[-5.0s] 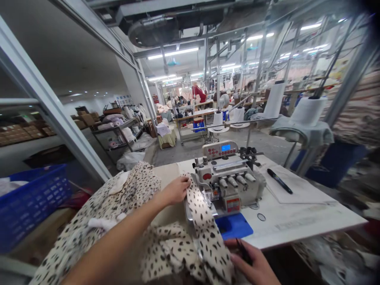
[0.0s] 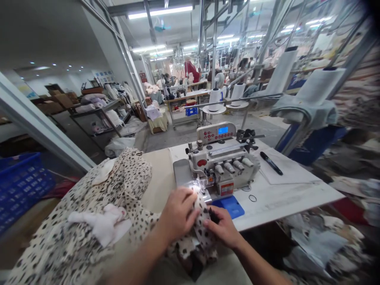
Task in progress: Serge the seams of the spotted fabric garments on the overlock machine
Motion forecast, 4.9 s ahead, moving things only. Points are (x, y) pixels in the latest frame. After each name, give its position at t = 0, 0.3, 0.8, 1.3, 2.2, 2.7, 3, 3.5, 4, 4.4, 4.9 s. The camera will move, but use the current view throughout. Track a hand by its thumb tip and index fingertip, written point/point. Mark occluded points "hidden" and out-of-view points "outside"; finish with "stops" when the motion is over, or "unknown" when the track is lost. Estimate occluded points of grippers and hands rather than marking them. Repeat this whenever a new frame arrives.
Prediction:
long spotted fabric strip: (197, 230) (202, 235) (203, 236) (207, 237) (208, 240) (195, 187) (189, 182) (187, 178) (198, 208) (194, 216) (207, 234)
black thread snips: (213, 215) (216, 213) (217, 211) (217, 210) (219, 209) (219, 210) (218, 211) (212, 215) (218, 211) (215, 214) (213, 216)
left hand: (196, 208)/(200, 197) (200, 215)/(208, 202) (203, 212)/(207, 200) (207, 215)/(211, 204) (208, 214)/(213, 205) (207, 213)/(212, 205) (204, 211)/(210, 202) (202, 205)/(206, 203) (185, 210)/(186, 207) (178, 236)/(173, 239) (201, 234)/(206, 229)
right hand: (203, 221)/(201, 217) (205, 214)/(203, 217) (208, 210)/(204, 215) (210, 207)/(205, 213) (211, 207)/(207, 212) (209, 208)/(207, 213) (207, 212)/(207, 213) (200, 215)/(204, 220) (205, 212)/(207, 210) (205, 216)/(204, 216) (203, 216)/(203, 220)

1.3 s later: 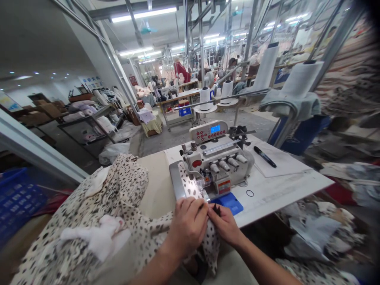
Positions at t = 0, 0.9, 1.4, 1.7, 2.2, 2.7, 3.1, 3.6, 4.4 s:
long spotted fabric strip: (208, 239) (209, 242) (192, 189) (186, 185) (184, 180) (197, 210) (194, 219) (208, 236) (201, 226)
left hand: (206, 217)/(210, 205) (207, 216)/(211, 206) (206, 215)/(210, 206) (203, 213)/(208, 203) (200, 207)/(204, 205) (184, 214)/(184, 211) (179, 241)/(174, 245) (202, 237)/(206, 232) (196, 200)/(199, 193)
right hand: (208, 208)/(205, 215) (209, 208)/(206, 213) (208, 209)/(206, 214) (206, 214)/(207, 214) (199, 218)/(204, 222) (204, 214)/(206, 211) stops

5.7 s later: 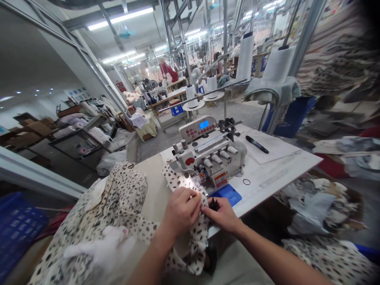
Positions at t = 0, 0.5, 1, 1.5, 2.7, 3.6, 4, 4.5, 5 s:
long spotted fabric strip: (199, 231) (202, 233) (196, 241) (196, 234) (204, 216) (210, 221) (208, 220) (209, 224) (192, 198)
black thread snips: (214, 204) (218, 202) (213, 207) (216, 204) (223, 209) (219, 204) stops
left hand: (199, 203)/(203, 197) (201, 202)/(204, 197) (201, 201)/(203, 199) (196, 193)/(196, 193) (233, 264)/(229, 252) (201, 203)/(204, 196) (199, 203)/(201, 195) (202, 207)/(206, 198) (181, 236)/(179, 224)
right hand: (201, 208)/(205, 212) (204, 205)/(207, 208) (201, 212)/(205, 214) (202, 208)/(203, 209) (213, 213)/(216, 216) (209, 204)/(208, 210) (207, 203)/(204, 208) (208, 203)/(205, 208) (207, 205)/(208, 207)

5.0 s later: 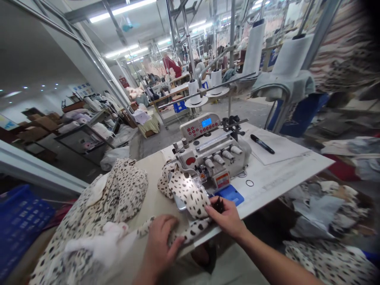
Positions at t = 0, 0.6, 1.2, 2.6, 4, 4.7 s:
long spotted fabric strip: (191, 198) (196, 204) (187, 188) (192, 194) (180, 177) (169, 170)
left hand: (180, 236)/(177, 224) (227, 257)/(228, 254) (204, 211)/(207, 201) (215, 232)/(220, 222) (198, 199)/(201, 194) (180, 187)/(183, 189)

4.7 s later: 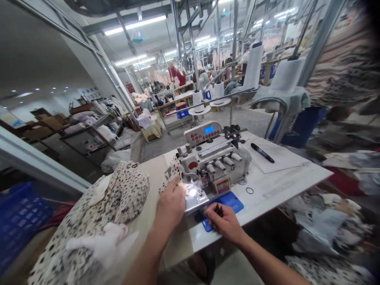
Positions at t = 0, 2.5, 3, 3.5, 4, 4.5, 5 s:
long spotted fabric strip: (172, 173) outside outside outside hidden hidden hidden
black thread snips: (218, 211) hidden hidden hidden (258, 264) (199, 244) (196, 243)
curved spotted fabric panel: hidden hidden hidden hidden hidden (131, 196) (147, 235)
right hand: (207, 209)/(208, 216) (143, 238)/(141, 236) unknown

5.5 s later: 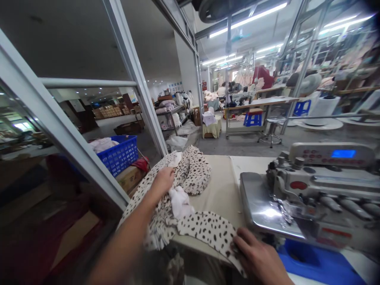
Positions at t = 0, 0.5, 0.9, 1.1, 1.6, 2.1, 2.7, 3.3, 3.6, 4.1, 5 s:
black thread snips: hidden hidden hidden hidden hidden hidden (251, 234) (290, 242) (319, 244) (316, 251) (311, 224)
curved spotted fabric panel: (211, 230) (209, 229) (219, 233) (202, 235) (231, 237) (231, 241) (234, 241) (267, 253) (283, 252) (275, 252) (287, 262)
curved spotted fabric panel: (183, 168) (177, 163) (205, 175) (196, 198) (181, 198) (180, 206) (189, 207) (205, 202) (219, 196) (223, 201) (224, 205)
left hand: (176, 177)/(178, 176) (172, 154)/(168, 154) (201, 166)/(194, 146) (187, 177)/(184, 162) (218, 242)/(216, 233) (193, 189)/(190, 186) (235, 226)/(231, 227) (265, 227)/(255, 224) (294, 226)/(280, 216) (285, 217)/(285, 221) (292, 236)/(303, 231)
right hand: (237, 248)/(234, 246) (241, 264)/(230, 253) (258, 255)/(243, 238) (252, 269)/(239, 253) (262, 261)/(258, 263) (195, 250)/(190, 246) (234, 226)/(234, 232) (272, 233)/(262, 232) (295, 229)/(289, 238) (296, 231)/(293, 243) (312, 230)/(317, 245)

